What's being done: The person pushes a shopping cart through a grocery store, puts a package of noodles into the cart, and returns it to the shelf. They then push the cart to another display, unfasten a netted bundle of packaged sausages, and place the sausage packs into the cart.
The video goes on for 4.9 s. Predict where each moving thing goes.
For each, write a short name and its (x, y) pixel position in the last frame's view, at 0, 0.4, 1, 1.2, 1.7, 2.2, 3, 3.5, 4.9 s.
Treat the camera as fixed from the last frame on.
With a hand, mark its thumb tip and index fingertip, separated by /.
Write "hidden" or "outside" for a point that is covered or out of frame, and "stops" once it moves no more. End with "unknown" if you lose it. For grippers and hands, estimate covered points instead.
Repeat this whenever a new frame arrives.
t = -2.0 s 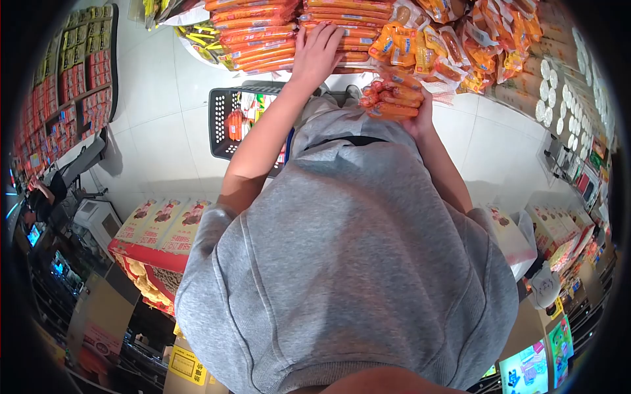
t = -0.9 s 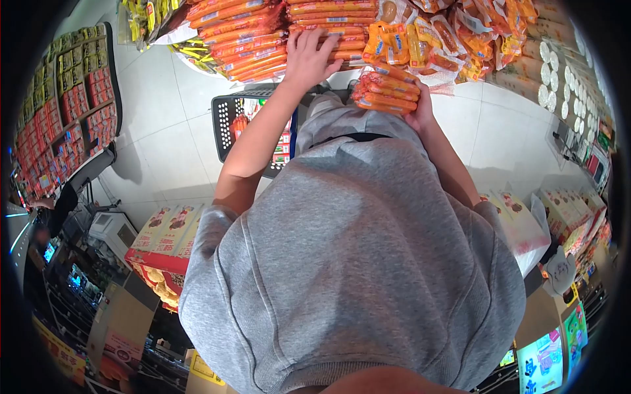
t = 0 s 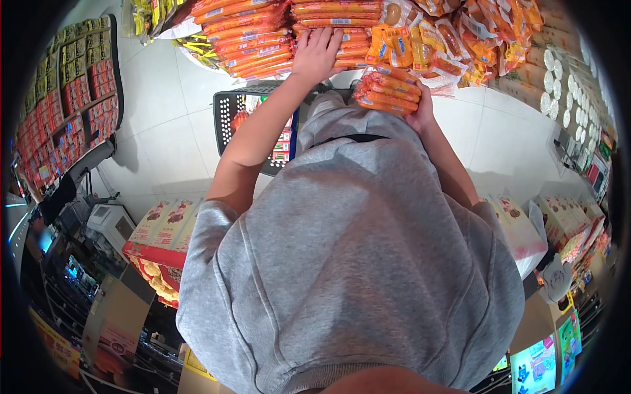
netted bundle of orange sausages: (388, 92) (386, 95) (359, 88) (354, 85) (353, 90) (389, 108) (381, 103) (385, 100) (320, 162)
netted bundle of orange sausages: (337, 12) (339, 10) (338, 4) (337, 5) (337, 1) stops
left hand: (345, 67)/(341, 31) (340, 34)/(334, 9) outside outside (327, 10)/outside (339, 58)/(343, 36) (356, 69)/(345, 28) (357, 71)/(353, 29) (292, 166)/(300, 162)
right hand: (417, 80)/(400, 78) (416, 82)/(400, 80) (392, 70)/(386, 67) (386, 67)/(381, 64) (384, 72)/(379, 68) (423, 98)/(413, 95) (415, 92)/(406, 89) (421, 90)/(412, 85) (328, 136)/(306, 124)

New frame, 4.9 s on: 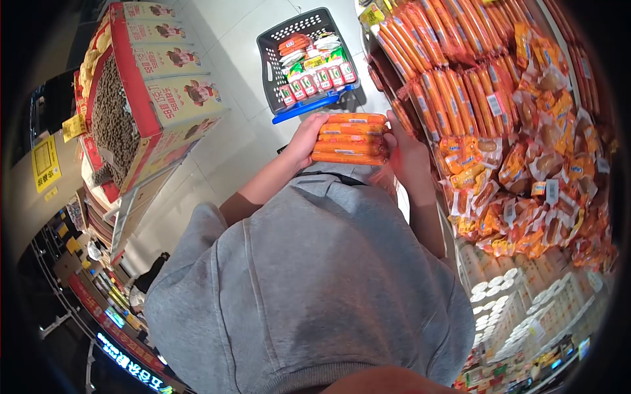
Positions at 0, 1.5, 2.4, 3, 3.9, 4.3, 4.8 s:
netted bundle of orange sausages: (351, 139) (258, 40) (314, 35) (318, 35) (315, 33) (319, 31) (321, 31)
left hand: (327, 113)/(333, 119) (265, 49)/(261, 38) (306, 34)/(308, 34) (311, 38)/(304, 34) (315, 46)/(304, 40) (317, 43)/(306, 37) (317, 40)/(310, 35)
right hand: (387, 136)/(390, 113) (250, 46)/(257, 52) (320, 30)/(315, 36) (318, 32)/(316, 32) (316, 33)/(314, 24) (311, 39)/(308, 34) (311, 42)/(312, 40)

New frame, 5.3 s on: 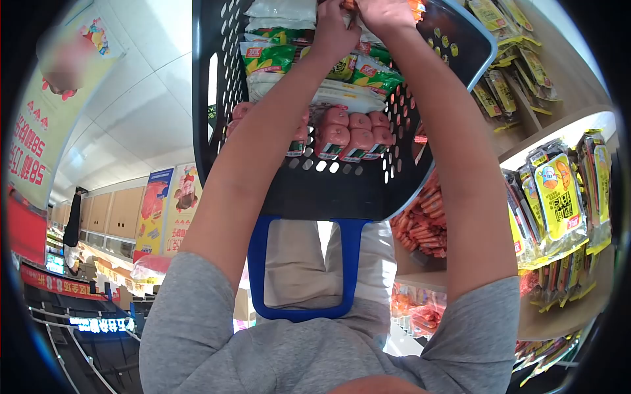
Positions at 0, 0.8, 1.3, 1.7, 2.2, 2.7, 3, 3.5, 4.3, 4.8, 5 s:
netted bundle of orange sausages: (411, 9) (404, 9) (391, 9) (398, 12) (376, 5) (381, 6) (402, 8) (398, 9) (391, 10) (396, 12) (388, 8)
left hand: (353, 20)/outside (364, 14)/outside (344, 19)/outside (338, 15)/outside (340, 23)/outside (352, 21)/(361, 3) (357, 15)/outside (356, 16)/outside (345, 28)/(356, 8) (351, 21)/(359, 3) (361, 13)/outside
right hand: (362, 3)/outside outside (372, 20)/outside (360, 11)/outside (389, 18)/outside (393, 15)/(392, 16) (380, 10)/outside (383, 9)/(381, 9) (379, 37)/(389, 13) (376, 31)/(390, 17) (378, 33)/(407, 11)

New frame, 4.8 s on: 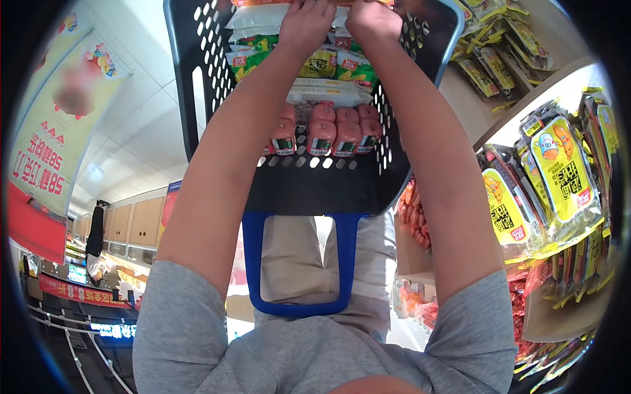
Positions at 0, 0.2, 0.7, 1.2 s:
left hand: (323, 20)/(328, 1) (328, 10)/outside outside (326, 12)/outside
right hand: (347, 25)/(361, 9) (355, 26)/outside (351, 26)/outside (355, 21)/outside

